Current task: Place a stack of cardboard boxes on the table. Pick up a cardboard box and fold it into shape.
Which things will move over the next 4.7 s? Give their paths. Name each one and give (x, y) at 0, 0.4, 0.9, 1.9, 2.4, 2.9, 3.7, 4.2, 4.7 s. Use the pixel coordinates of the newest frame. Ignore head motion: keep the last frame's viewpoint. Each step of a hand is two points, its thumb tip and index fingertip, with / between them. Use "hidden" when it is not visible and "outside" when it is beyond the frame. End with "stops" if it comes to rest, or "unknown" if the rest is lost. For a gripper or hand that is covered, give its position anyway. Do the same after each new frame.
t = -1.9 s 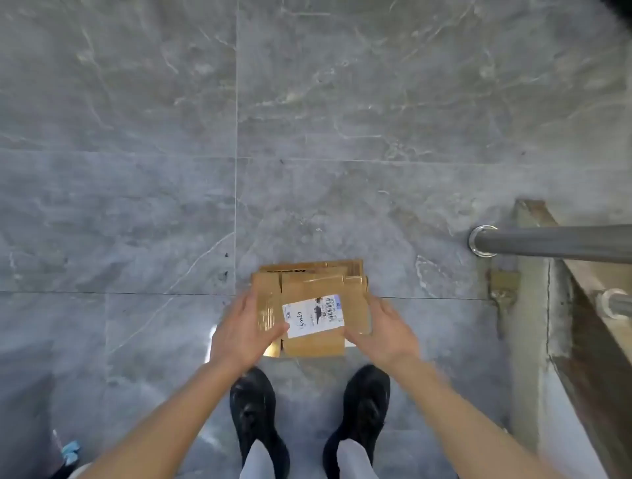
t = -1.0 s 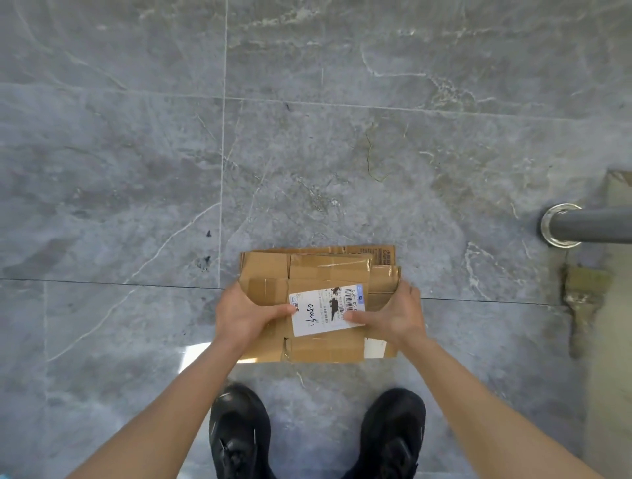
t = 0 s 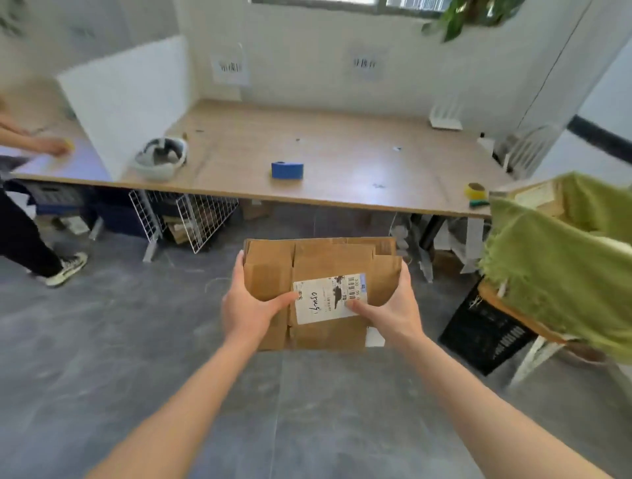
stack of flattened cardboard boxes: (321, 292) (326, 29) outside outside outside (327, 86) (325, 153) (325, 147) (326, 147)
small cardboard box with white label: (322, 295) (328, 26) outside outside outside (327, 83) (325, 147) (326, 139) (326, 135)
left hand: (300, 293)/(241, 250) (298, 20)/outside outside outside outside (319, 81)/(300, 79) (318, 144)/(299, 141) (316, 134)/(300, 135) (318, 133)/(307, 134)
right hand: (345, 302)/(398, 257) (366, 31)/outside outside outside outside (333, 82)/(350, 79) (332, 148)/(347, 146) (335, 138)/(347, 137) (330, 135)/(334, 134)

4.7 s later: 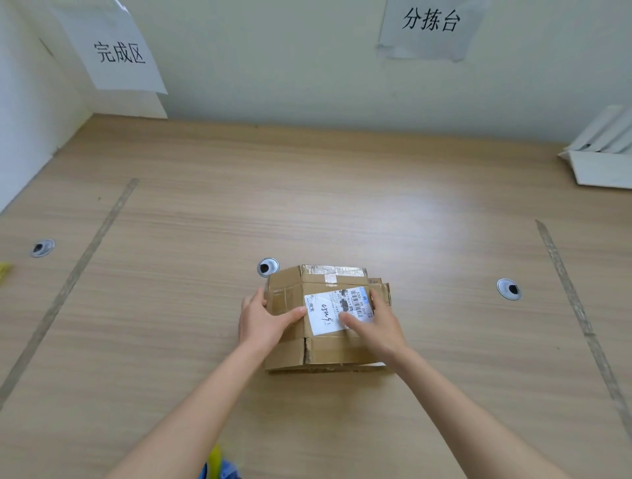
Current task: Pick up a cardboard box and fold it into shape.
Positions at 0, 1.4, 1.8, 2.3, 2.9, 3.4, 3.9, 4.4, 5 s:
small cardboard box with white label: (327, 315) outside outside outside outside outside outside outside outside
left hand: (305, 308)/(275, 292) outside/(307, 438) outside outside/(319, 475) outside/(321, 465) outside/(320, 464) outside/(321, 476) outside/(318, 463) outside/(316, 451)
right hand: (340, 315)/(353, 300) outside/(413, 463) outside outside outside outside outside outside outside

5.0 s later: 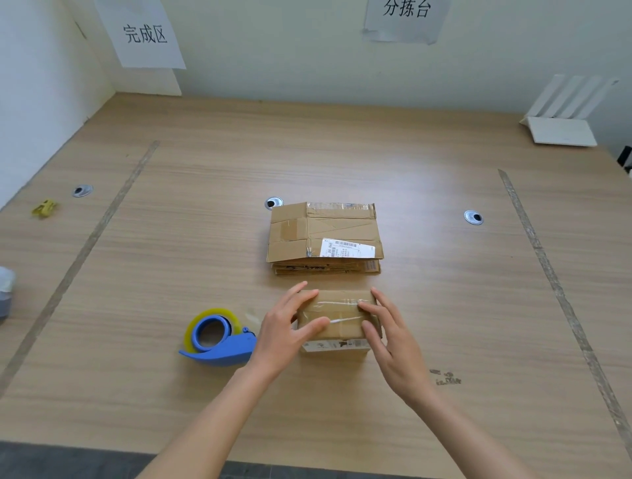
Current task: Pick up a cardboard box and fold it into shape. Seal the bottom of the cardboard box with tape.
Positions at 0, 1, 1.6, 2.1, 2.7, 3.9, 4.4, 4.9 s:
small cardboard box with white label: (337, 320) (308, 319) (363, 315) (409, 314) (388, 316) stops
blue tape dispenser with yellow roll: (218, 339) (225, 339) (284, 271) (318, 309) (317, 308) (309, 303) (301, 316) (292, 324)
left hand: (327, 317)/(317, 289) (240, 355)/(239, 312) (281, 308)/(298, 254) (317, 338)/(331, 287) (317, 333)/(330, 283) (305, 324)/(318, 271) (296, 332)/(309, 284) (291, 334)/(299, 288)
right hand: (366, 322)/(357, 305) (359, 323)/(354, 305) (358, 318)/(357, 294) (359, 320)/(369, 296) (351, 281)/(344, 288) (371, 294)/(371, 306) (367, 313)/(368, 323) (363, 328)/(363, 337)

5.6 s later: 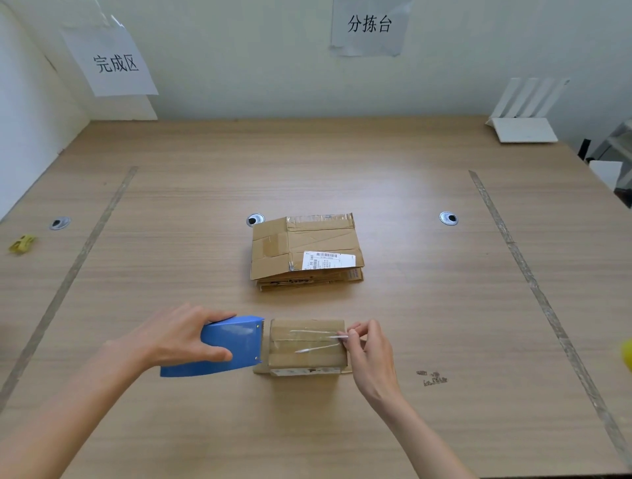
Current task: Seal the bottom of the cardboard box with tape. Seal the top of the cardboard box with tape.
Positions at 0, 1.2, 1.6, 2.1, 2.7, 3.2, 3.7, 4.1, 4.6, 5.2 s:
small cardboard box with white label: (306, 348) (306, 348) (306, 348) (306, 348) (260, 347) (257, 347) (260, 348) (280, 346) (288, 350) (290, 358)
blue tape dispenser with yellow roll: (221, 348) (222, 348) (223, 351) (221, 350) (206, 350) (172, 355) (167, 355) (188, 359) (191, 353) (163, 331)
left hand: (229, 356)/(246, 327) (231, 355)/(246, 333) (230, 358)/(246, 333) (229, 359)/(243, 334) (214, 357)/(232, 328) (180, 365)/(200, 338) (172, 362)/(183, 342) (195, 363)/(182, 352) (194, 356)/(181, 344) (162, 342)/(181, 299)
right hand: (353, 329)/(354, 339) (358, 347)/(354, 355) (354, 350)/(354, 358) (337, 376)/(344, 376) (274, 345)/(279, 325) (274, 343)/(280, 325) (274, 342)/(268, 319) (272, 369)/(258, 329) (265, 359)/(256, 328) (246, 344)/(251, 320)

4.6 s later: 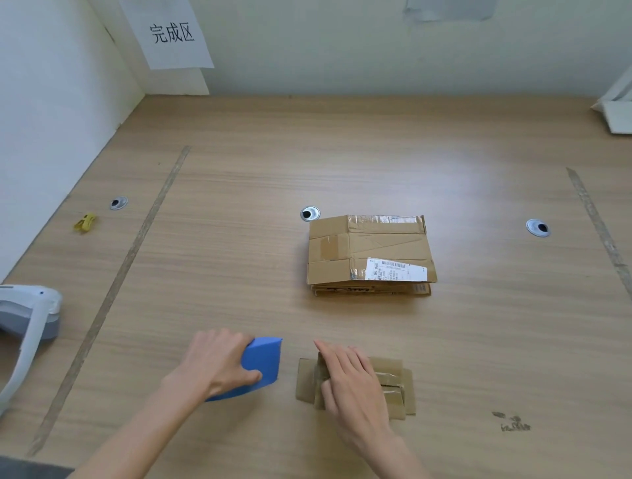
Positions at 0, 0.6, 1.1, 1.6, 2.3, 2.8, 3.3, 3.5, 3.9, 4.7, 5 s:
blue tape dispenser with yellow roll: (250, 366) (225, 348) (263, 307) (303, 297) (317, 306) (324, 312) (315, 309) (295, 313) (256, 360) outside outside
left hand: (253, 372)/(239, 354) (225, 361)/(243, 311) (255, 335)/(277, 285) (293, 326)/(315, 278) (305, 339)/(336, 288) (313, 338)/(338, 289) (308, 332)/(328, 278) (289, 333)/(309, 279) (254, 381)/(271, 319) outside/(292, 425) outside/(341, 442)
right hand: (328, 384)/(318, 346) (305, 362)/(310, 334) (308, 310)/(295, 286) (343, 303)/(331, 285) (358, 300)/(345, 293) (359, 313)/(355, 297) (372, 303)/(374, 282) (390, 302)/(394, 281) (394, 330)/(400, 307) (419, 374)/(421, 340) (429, 366)/(426, 340)

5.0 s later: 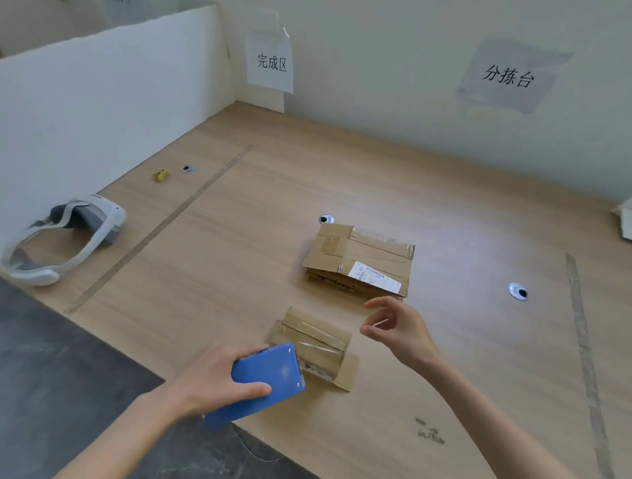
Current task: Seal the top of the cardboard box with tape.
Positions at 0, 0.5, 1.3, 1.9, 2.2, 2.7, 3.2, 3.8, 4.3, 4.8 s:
small cardboard box with white label: (316, 347) (316, 347) (316, 347) (316, 347) (316, 347) (316, 347) (316, 347) (316, 347) (316, 347) (297, 364)
blue tape dispenser with yellow roll: (259, 382) (251, 406) (221, 420) (253, 446) (260, 458) (261, 463) (261, 459) (265, 457) (259, 464) (253, 457)
left hand: (267, 389)/(278, 352) (263, 410)/(263, 369) (227, 429)/(244, 389) (263, 451)/(272, 406) (272, 462)/(280, 403) (271, 465)/(276, 407) (275, 459)/(279, 405) (277, 457)/(282, 403) (272, 467)/(278, 413) (263, 459)/(265, 405)
right hand: (361, 330)/(365, 310) (333, 328)/(332, 318) (336, 367)/(336, 353) (356, 372)/(355, 357) (351, 369)/(352, 351) (343, 366)/(345, 350) (339, 365)/(340, 347) (340, 365)/(339, 350) (320, 351)/(313, 338) (296, 386)/(286, 378)

